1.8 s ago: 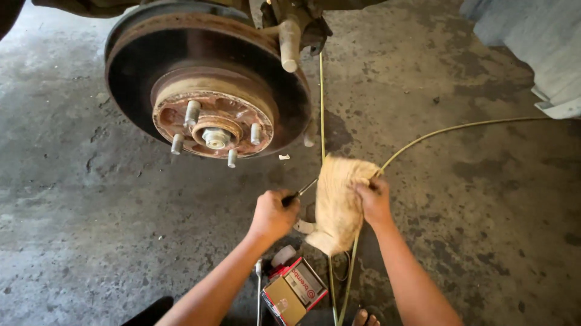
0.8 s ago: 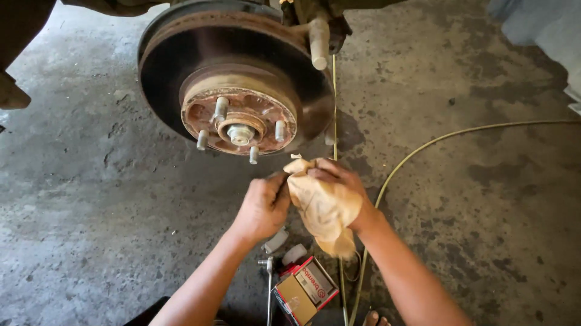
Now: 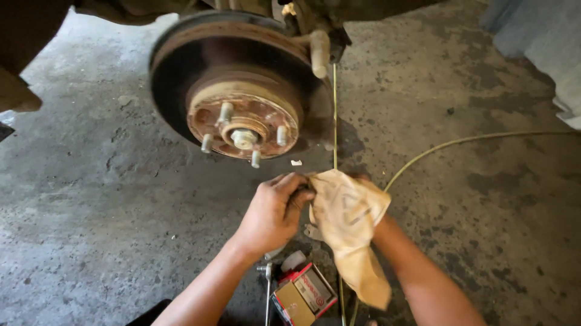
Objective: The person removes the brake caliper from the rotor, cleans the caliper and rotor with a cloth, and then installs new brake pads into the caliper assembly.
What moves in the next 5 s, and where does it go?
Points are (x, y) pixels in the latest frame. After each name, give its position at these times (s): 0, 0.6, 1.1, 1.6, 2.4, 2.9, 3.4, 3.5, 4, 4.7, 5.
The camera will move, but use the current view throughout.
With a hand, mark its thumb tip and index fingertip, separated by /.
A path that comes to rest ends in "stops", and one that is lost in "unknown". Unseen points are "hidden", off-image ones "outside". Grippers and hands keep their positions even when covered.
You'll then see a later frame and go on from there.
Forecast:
tan cleaning cloth: (350, 225) (355, 213) (346, 206) (398, 265) stops
metal caliper slide pin: (307, 185) (305, 187) (305, 196) (286, 195) (280, 187) (296, 198) (268, 234) (265, 232) (265, 227) (286, 216) (282, 208)
red, black and white grease packet: hidden hidden hidden hidden hidden (355, 186) (323, 214) (319, 207) (315, 203) (279, 255) (265, 279)
left hand: (314, 191)/(310, 193) (302, 191)/(299, 192) (298, 198)/(293, 207) (270, 198)/(271, 201) (269, 190)/(277, 202) (306, 200)/(314, 196) (313, 214)/(306, 205) (308, 207)/(303, 204) (305, 206)/(302, 205) (281, 222)/(276, 226) (288, 220)/(286, 210)
right hand: (314, 194)/(317, 184) (316, 193)/(312, 184) (323, 202)/(324, 191) (322, 231)/(322, 230) (279, 267)/(281, 260) (351, 198)/(357, 161) (314, 218)/(320, 205) (310, 211)/(316, 198) (312, 205)/(313, 193) (330, 211)/(317, 181) (332, 213)/(304, 195)

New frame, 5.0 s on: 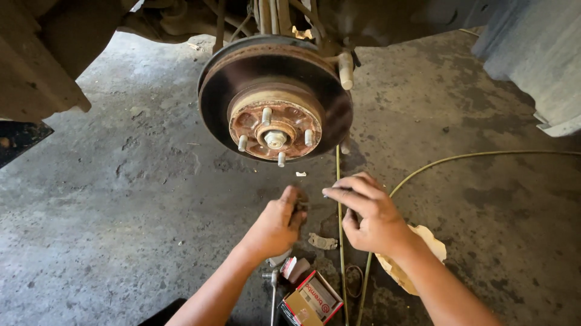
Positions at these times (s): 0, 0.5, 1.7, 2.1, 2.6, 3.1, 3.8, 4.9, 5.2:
metal caliper slide pin: (302, 206) (312, 191) (318, 191) (312, 190) (310, 185) (321, 181) (316, 184) (312, 181) (311, 178)
left hand: (308, 216)/(306, 208) (309, 202)/(307, 194) (309, 201)/(314, 205) (308, 197)/(308, 196) (301, 200)/(296, 189) (313, 204)/(304, 196) (305, 201)/(300, 189) (290, 190)/(289, 195) (291, 190)/(291, 191)
right hand: (349, 210)/(325, 193) (347, 209)/(323, 182) (341, 212)/(322, 181) (336, 214)/(318, 182) (338, 206)/(327, 173) (341, 226)/(341, 183) (330, 221)/(327, 175) (325, 211)/(318, 182) (331, 219)/(341, 166)

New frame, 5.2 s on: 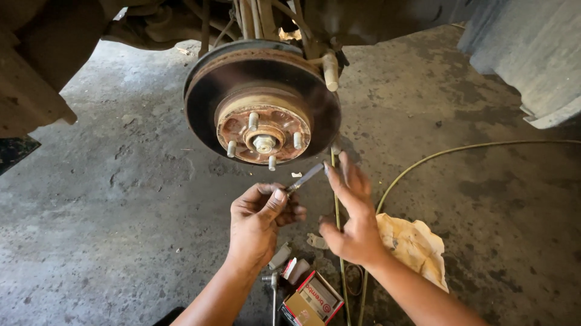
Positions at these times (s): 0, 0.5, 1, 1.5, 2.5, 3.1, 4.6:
tan cleaning cloth: (413, 247) (413, 247) (413, 247) (413, 247) (411, 245) (331, 214) (343, 209)
metal caliper slide pin: (303, 180) (316, 190) (306, 183) (314, 183) (310, 186) (329, 191) (373, 141)
left hand: (284, 193)/(284, 194) (304, 206)/(299, 199) (289, 197)/(288, 196) (300, 202)/(295, 193) (302, 201)/(302, 196) (320, 201)/(319, 195) (315, 123)/(325, 120)
right hand: (325, 220)/(332, 167) (339, 205)/(337, 171) (327, 211)/(312, 187) (340, 212)/(342, 173) (389, 253)/(394, 249) (361, 184)/(359, 182) (379, 124)/(384, 111)

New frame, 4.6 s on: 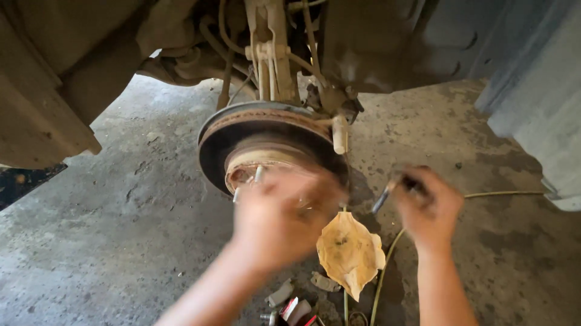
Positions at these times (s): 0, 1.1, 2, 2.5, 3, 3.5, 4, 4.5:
metal caliper slide pin: (384, 197) hidden (346, 154) (340, 154) (337, 158) (334, 155) (334, 159) (347, 178)
brake rotor with rusty hub: (271, 149) (274, 157) (272, 157) (259, 155) stops
left hand: (323, 185)/(334, 183) (239, 84)/(235, 71) (237, 86)/(239, 81) (238, 88)/(242, 88) (243, 89)/(249, 83) (235, 87)/(240, 90) (230, 90)/(232, 98) (218, 91)/(208, 117)
right hand: (391, 179)/(396, 168) (340, 145)/(341, 137) (345, 140)/(344, 134) (342, 138)/(343, 135) (340, 142)/(339, 138) (337, 152)/(335, 145) (338, 151)/(339, 151) (349, 167)/(355, 176)

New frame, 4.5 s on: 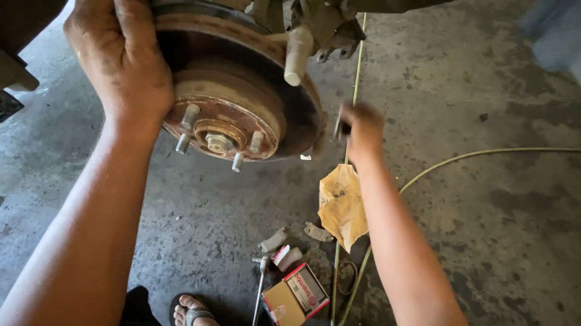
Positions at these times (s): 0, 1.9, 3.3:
metal caliper slide pin: (339, 125) (325, 258) (325, 258)
brake rotor with rusty hub: (234, 92) (253, 86) (269, 86)
left hand: outside/(121, 32) (122, 20)/(116, 33) (246, 271)/(245, 266)
right hand: (342, 112)/(348, 122) (343, 260)/(336, 256) (303, 263)/(293, 244)

